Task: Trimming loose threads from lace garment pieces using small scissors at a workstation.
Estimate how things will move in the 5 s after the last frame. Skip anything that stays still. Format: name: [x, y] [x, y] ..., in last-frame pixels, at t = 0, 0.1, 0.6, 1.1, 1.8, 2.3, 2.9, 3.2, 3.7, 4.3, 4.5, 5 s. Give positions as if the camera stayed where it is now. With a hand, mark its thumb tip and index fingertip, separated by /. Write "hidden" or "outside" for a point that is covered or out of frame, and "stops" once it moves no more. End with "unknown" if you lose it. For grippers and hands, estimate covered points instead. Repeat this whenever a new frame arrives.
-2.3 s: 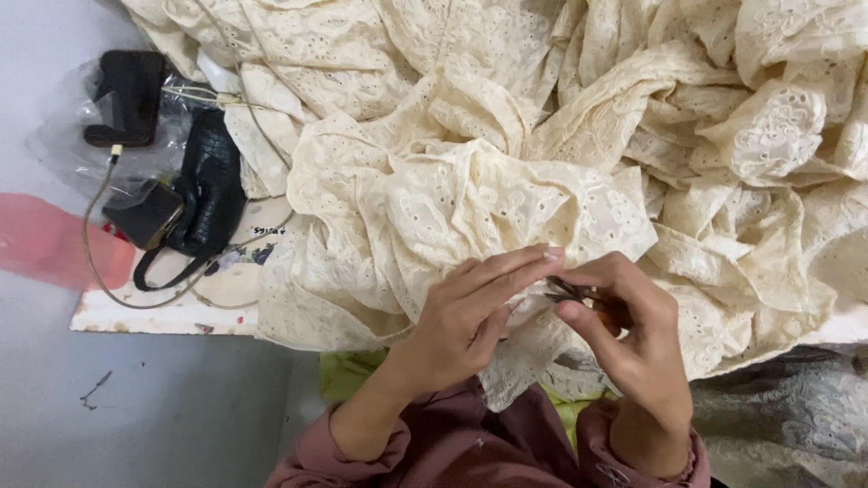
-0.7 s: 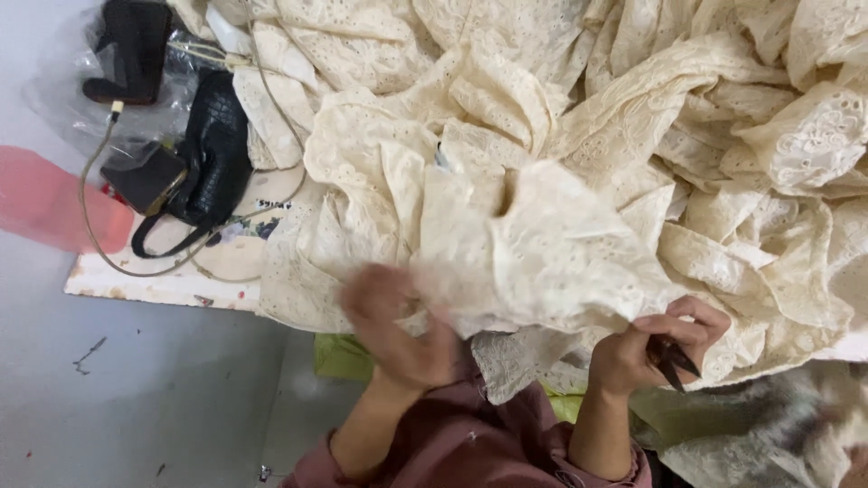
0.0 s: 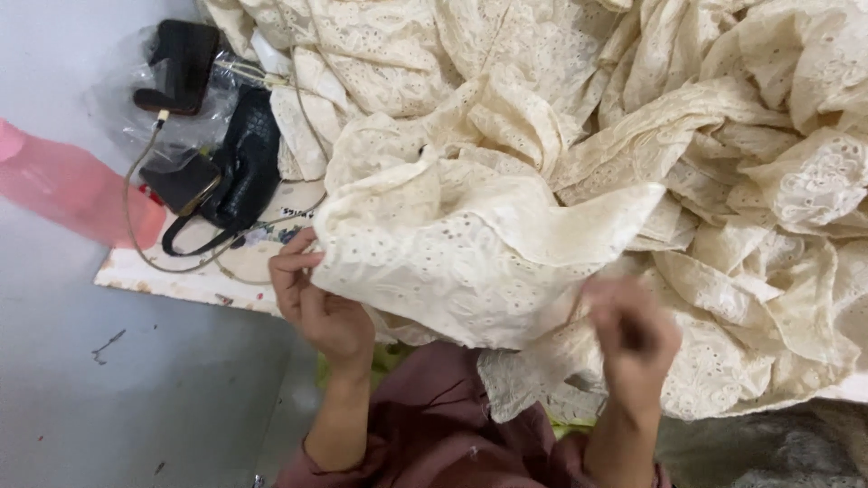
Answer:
small dark thread snips: [632, 332] [618, 263] [649, 275] [701, 291] [751, 284] [577, 327] [651, 365] [587, 298] [687, 312] [752, 355] [680, 330] [642, 308]
cream lace garment: [461, 244] [451, 248] [460, 245] [465, 270] [458, 255] [444, 249] [445, 248] [464, 243] [465, 238] [439, 242] [444, 240] [413, 234]
left hand: [316, 273]/[320, 267] [301, 278]/[327, 283] [438, 255]/[470, 204] [469, 287]/[470, 275] [390, 247]/[408, 228] [490, 306]/[507, 237] [493, 299]/[502, 298] [478, 291]/[478, 266] [310, 239]/[300, 271] [266, 133]/[249, 144] [350, 164]/[336, 123] [283, 131]/[278, 137]
right hand: [586, 324]/[566, 315] [558, 277]/[546, 264] [585, 278]/[588, 258] [629, 283]/[640, 266] [698, 255]/[706, 252] [522, 295]/[536, 275] [595, 330]/[583, 348] [532, 305]/[538, 277] [712, 291]/[687, 297] [700, 330]/[683, 343] [633, 319]/[629, 321] [598, 302]/[612, 281]

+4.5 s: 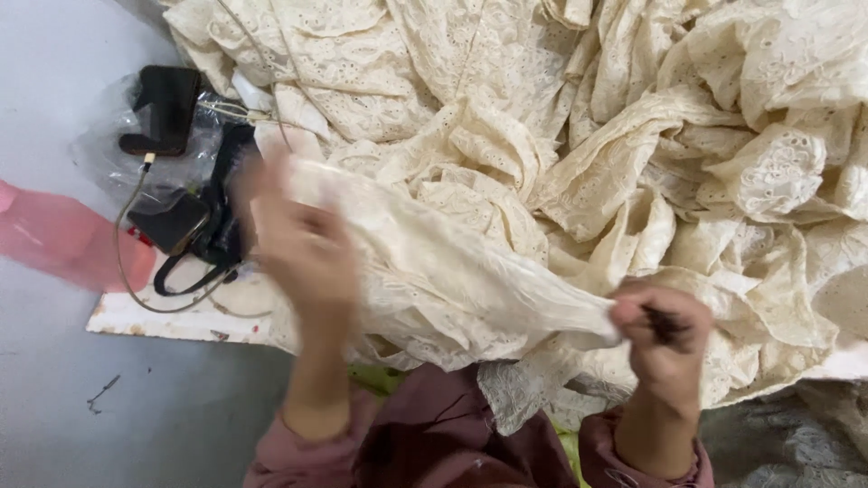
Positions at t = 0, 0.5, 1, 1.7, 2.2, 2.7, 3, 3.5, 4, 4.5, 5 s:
small dark thread snips: [663, 323] [628, 305] [681, 322] [587, 299] [668, 326] [576, 312] [577, 304] [570, 318] [631, 292] [616, 309] [629, 318]
cream lace garment: [434, 258] [405, 254] [411, 245] [390, 249] [399, 240] [394, 231] [399, 240] [401, 240] [414, 255] [411, 256] [398, 257]
left hand: [340, 194]/[324, 157] [276, 170]/[272, 176] [315, 210]/[283, 216] [489, 277]/[499, 279] [379, 267]/[356, 264] [526, 307]/[529, 277] [519, 314]/[519, 298] [476, 306]/[483, 323] [402, 383]/[400, 343] [301, 244]/[313, 280] [531, 317]/[534, 258]
right hand: [619, 317]/[616, 319] [586, 304]/[597, 282] [689, 275]/[670, 283] [535, 303]/[540, 294] [657, 273]/[653, 287] [550, 286]/[551, 288] [535, 296]/[541, 279] [532, 299]/[529, 291] [629, 247]/[612, 246] [571, 307]/[570, 309] [586, 309]/[573, 310]

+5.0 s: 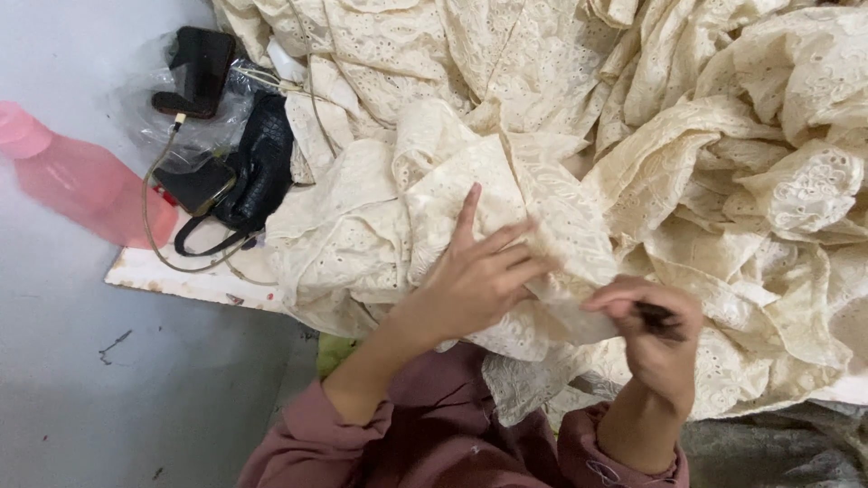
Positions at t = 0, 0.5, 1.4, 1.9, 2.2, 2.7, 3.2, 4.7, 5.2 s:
small dark thread snips: [656, 320] [666, 329] [575, 319] [573, 315] [562, 315] [624, 333] hidden [631, 306] [667, 281]
cream lace garment: [427, 237] [442, 233] [444, 226] [438, 222] [432, 224] [438, 228] [436, 228] [446, 243] [460, 268]
left hand: [555, 310]/[565, 251] [530, 303]/[533, 305] [540, 304]/[543, 310] [528, 290]/[537, 294] [532, 293]/[541, 297] [521, 301]/[517, 316] [485, 295]/[489, 337] [395, 214]/[417, 237] [433, 348]/[438, 367]
right hand: [613, 307]/[599, 307] [617, 292]/[632, 271] [563, 323]/[594, 312] [556, 317]/[586, 312] [548, 318]/[573, 309] [580, 288]/[585, 303] [598, 379]/[618, 379] [568, 304]/[580, 296] [679, 255]/[672, 250]

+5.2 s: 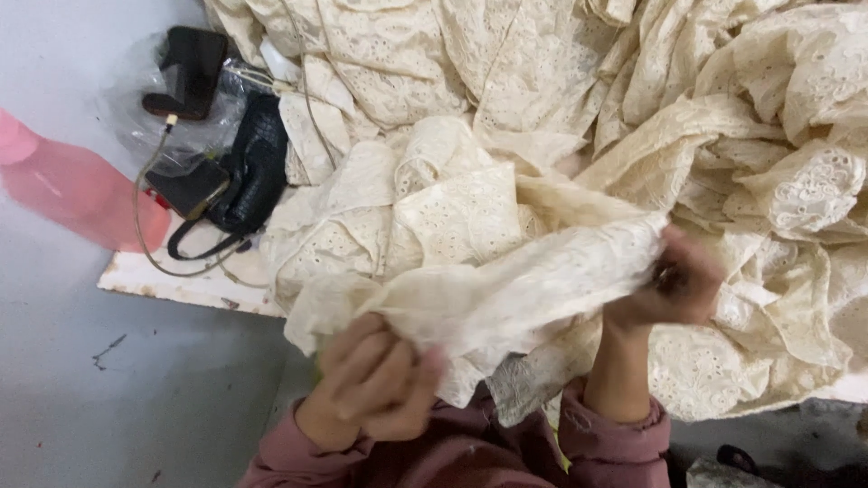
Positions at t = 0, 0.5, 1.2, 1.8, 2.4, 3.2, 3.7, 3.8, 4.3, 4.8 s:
small dark thread snips: [665, 277] [827, 291] [811, 294] [688, 313] [621, 250] [796, 319] [613, 294] [644, 290] [697, 333] [634, 340]
cream lace garment: [454, 264] [482, 308] [534, 304] [458, 221] [460, 280] [497, 209] [466, 185] [457, 191] [465, 216] [437, 210]
left hand: [426, 346]/[431, 365] [344, 189]/[370, 176] [448, 321]/[446, 226] [589, 252]/[588, 186] [451, 209]/[421, 206] [541, 254]/[556, 244] [463, 226]/[417, 142] [393, 183]/[304, 112] [312, 182]/[345, 169] [558, 284]/[558, 265]
right hand: [677, 250]/[670, 245] [779, 263]/[797, 254] [775, 262]/[761, 298] [648, 294]/[641, 296] [576, 254]/[585, 241] [801, 276]/[822, 295] [609, 265]/[613, 277] [608, 276]/[625, 277] [701, 291]/[689, 302] [621, 285]/[617, 307]

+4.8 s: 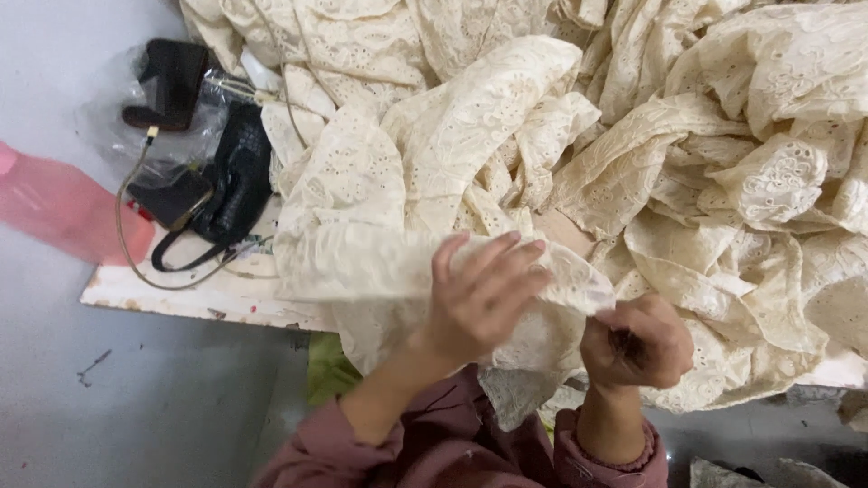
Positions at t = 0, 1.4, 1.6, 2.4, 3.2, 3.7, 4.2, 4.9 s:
small dark thread snips: [625, 343] [641, 359] [609, 344] [720, 365] [593, 320] [570, 307] [678, 288] [776, 285]
cream lace garment: [427, 224] [445, 241] [422, 235] [434, 233] [437, 229] [434, 265] [448, 269] [477, 265]
left hand: [548, 293]/[547, 274] [472, 255]/[424, 194] [547, 311]/[555, 297] [519, 318]/[512, 347] [510, 306]/[511, 331] [338, 260]/[356, 265] [256, 302]/[282, 319] [249, 213]/[279, 189]
right hand: [610, 289]/[607, 311] [639, 319]/[627, 330] [576, 334]/[581, 315] [652, 333]/[648, 317] [582, 322]/[596, 311] [523, 338]/[525, 335] [660, 277]/[658, 270] [756, 234]/[763, 234]

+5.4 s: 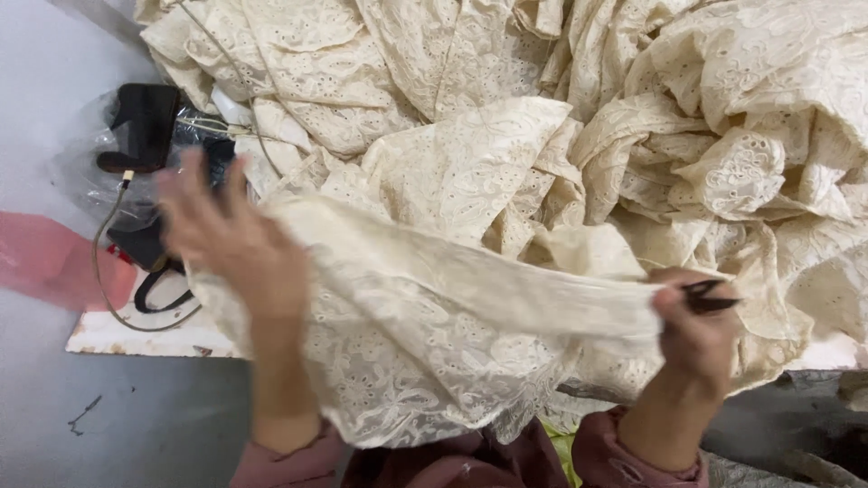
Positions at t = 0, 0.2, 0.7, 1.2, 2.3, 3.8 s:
small dark thread snips: [705, 297] [622, 306] [671, 268] [654, 304] [636, 295] [600, 372]
cream lace garment: [434, 271] [407, 264] [419, 272] [414, 286] [390, 289] [494, 351]
left hand: [282, 214]/[265, 186] [514, 323]/[517, 297] [310, 283]/[285, 259] [376, 262]/[342, 218] [517, 312]/[516, 314] [513, 437]/[493, 416]
right hand: [655, 296]/[654, 289] [553, 301]/[566, 294] [645, 249]/[640, 243] [604, 304]/[599, 301] [592, 278]/[583, 286] [556, 369]/[531, 339]

